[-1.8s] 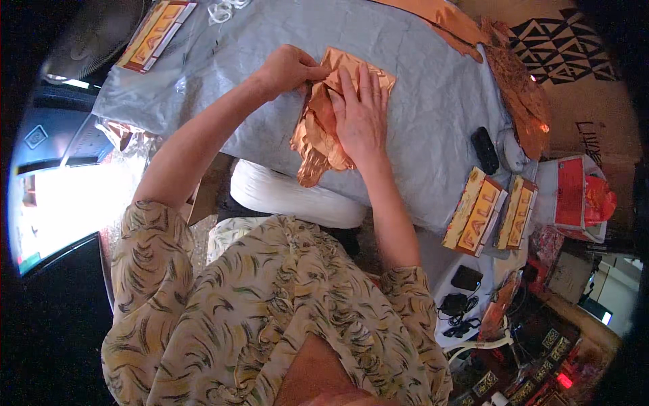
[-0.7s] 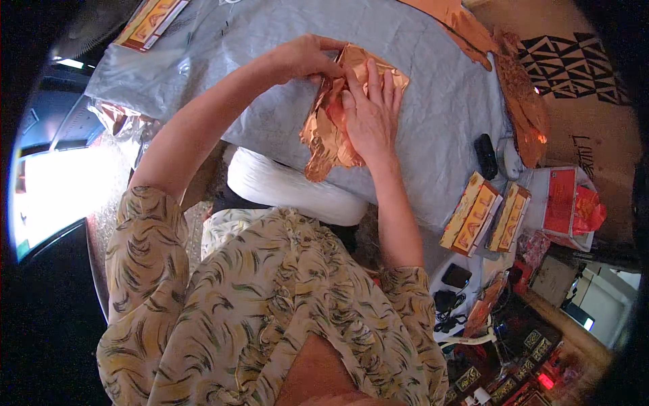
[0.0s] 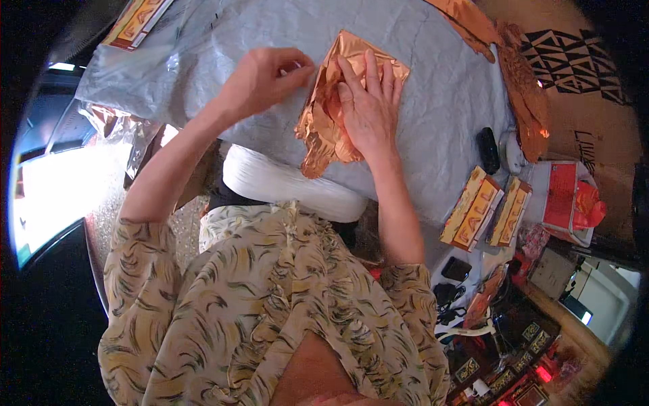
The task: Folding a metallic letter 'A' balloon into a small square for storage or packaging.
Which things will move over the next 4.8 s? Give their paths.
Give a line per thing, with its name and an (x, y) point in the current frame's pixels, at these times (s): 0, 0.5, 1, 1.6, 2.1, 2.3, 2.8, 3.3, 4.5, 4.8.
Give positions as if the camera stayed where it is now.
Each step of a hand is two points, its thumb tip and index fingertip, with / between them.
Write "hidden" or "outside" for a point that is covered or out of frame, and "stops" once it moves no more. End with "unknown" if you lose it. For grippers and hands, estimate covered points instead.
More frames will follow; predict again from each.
left hand: (306, 74)/(310, 64) (307, 106)/(320, 85) (307, 108)/(314, 91) (326, 52)/(332, 39) (351, 41)/(359, 19) (329, 67)/(347, 34) (318, 104)/(322, 56) (312, 143)/(314, 93) (335, 59)/(314, 54) (329, 61)/(308, 59)
right hand: (342, 86)/(339, 57) (344, 86)/(341, 57) (337, 89)/(342, 59) (336, 92)/(339, 64) (334, 93)/(338, 64) (334, 92)/(339, 64) (334, 90)/(341, 59) (335, 89)/(341, 60) (332, 91)/(341, 58) (325, 89)/(349, 51)

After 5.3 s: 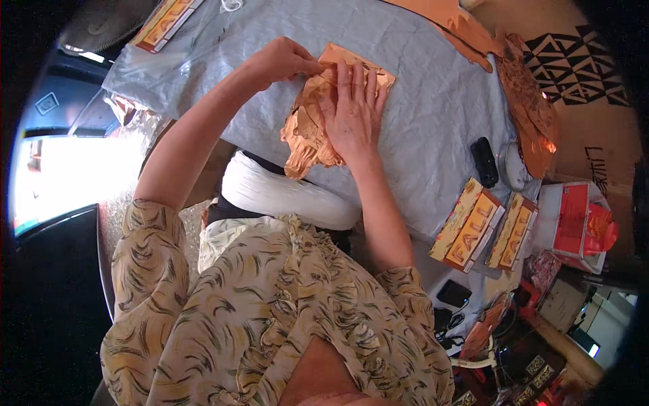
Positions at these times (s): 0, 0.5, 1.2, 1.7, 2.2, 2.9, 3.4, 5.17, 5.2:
left hand: (323, 67)/(314, 71) (324, 70)/(322, 69) (321, 77)/(331, 55) (295, 102)/(301, 91) (301, 119)/(307, 108) (332, 50)/(339, 43) (340, 57)/(350, 34) (334, 82)/(358, 60) (331, 80)/(355, 61)
right hand: (320, 93)/(344, 61) (320, 94)/(333, 63) (323, 97)/(327, 72) (325, 100)/(328, 74) (326, 104)/(329, 76) (325, 106)/(331, 77) (325, 106)/(330, 78) (382, 139)/(371, 125) (381, 139)/(370, 125)

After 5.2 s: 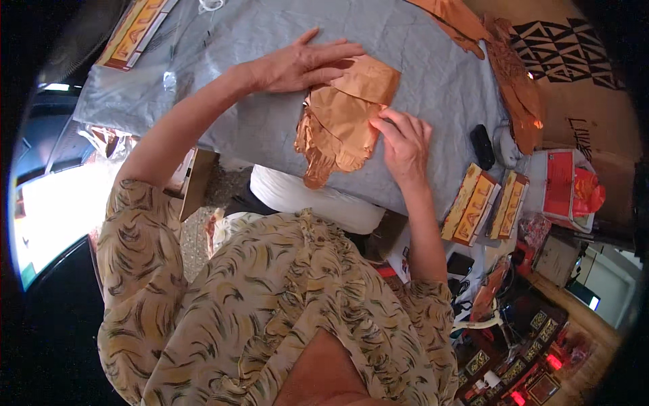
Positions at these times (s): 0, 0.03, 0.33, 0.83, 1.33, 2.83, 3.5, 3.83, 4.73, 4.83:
left hand: (335, 80)/(357, 54) (332, 79)/(353, 56) (295, 98)/(315, 94) (297, 111)/(316, 101) (299, 116)/(304, 100) (290, 123)/(310, 115) (296, 124)/(316, 117) (304, 127)/(314, 121) (298, 128)/(317, 117) (302, 125)/(317, 112)

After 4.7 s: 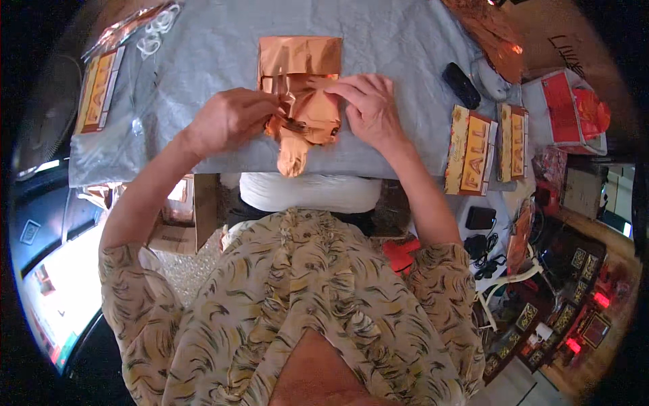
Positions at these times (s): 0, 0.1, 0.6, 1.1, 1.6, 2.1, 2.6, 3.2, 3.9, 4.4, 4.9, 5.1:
copper foil letter balloon: (300, 93) (299, 91) (301, 97) (301, 98) (298, 78) (299, 79) (298, 75) (295, 72) stops
left hand: (260, 126)/(274, 110) (261, 122)/(272, 106) (254, 131)/(277, 90) (262, 130)/(278, 106) (270, 116)/(270, 101) (273, 114)/(270, 103) (273, 104)/(257, 81) (275, 97)/(256, 78) (262, 104)/(240, 88) (266, 93)/(255, 89) (265, 86)/(258, 78) (265, 85)/(260, 82)
right hand: (352, 101)/(332, 90) (352, 104)/(332, 91) (349, 105)/(335, 93) (346, 108)/(335, 94) (341, 111)/(340, 97) (339, 113)/(342, 98) (330, 95)/(343, 99) (299, 133)/(299, 86) (301, 128)/(306, 76) unknown

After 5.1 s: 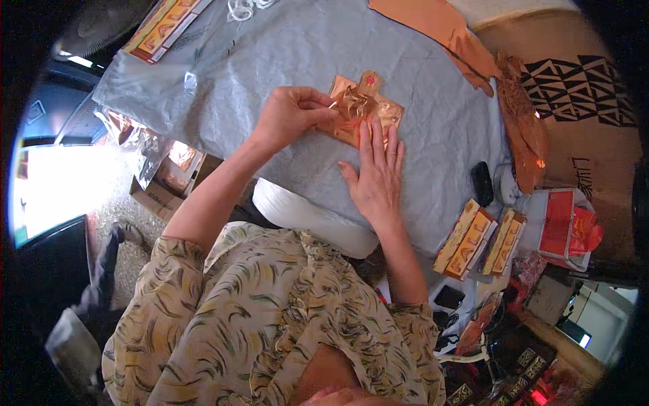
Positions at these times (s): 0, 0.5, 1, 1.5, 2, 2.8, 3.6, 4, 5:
left hand: (332, 114)/(327, 108) (330, 112)/(326, 107) (329, 112)/(328, 104) (334, 123)/(356, 108) (332, 122)/(349, 104) (340, 127)/(343, 67) (359, 113)/(370, 90) (348, 128)/(364, 93) (361, 113)/(371, 88)

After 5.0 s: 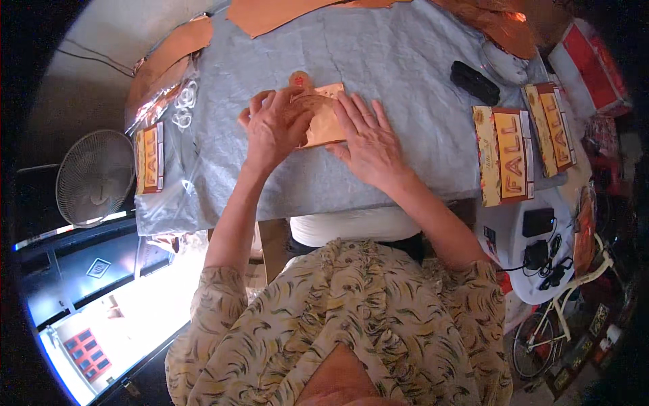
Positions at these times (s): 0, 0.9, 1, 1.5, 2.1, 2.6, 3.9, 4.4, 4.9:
copper foil letter balloon: (312, 118) (313, 117) (313, 116) (315, 116) (317, 117) (316, 118) (306, 126) (320, 156) (332, 160)
left hand: (309, 117)/(297, 93) (308, 117)/(302, 109) (305, 114)/(298, 106) (301, 111)/(283, 96) (299, 119)/(287, 93) (309, 135)/(303, 101) (291, 150)/(297, 128) (299, 156)/(309, 141) (315, 157)/(322, 151)

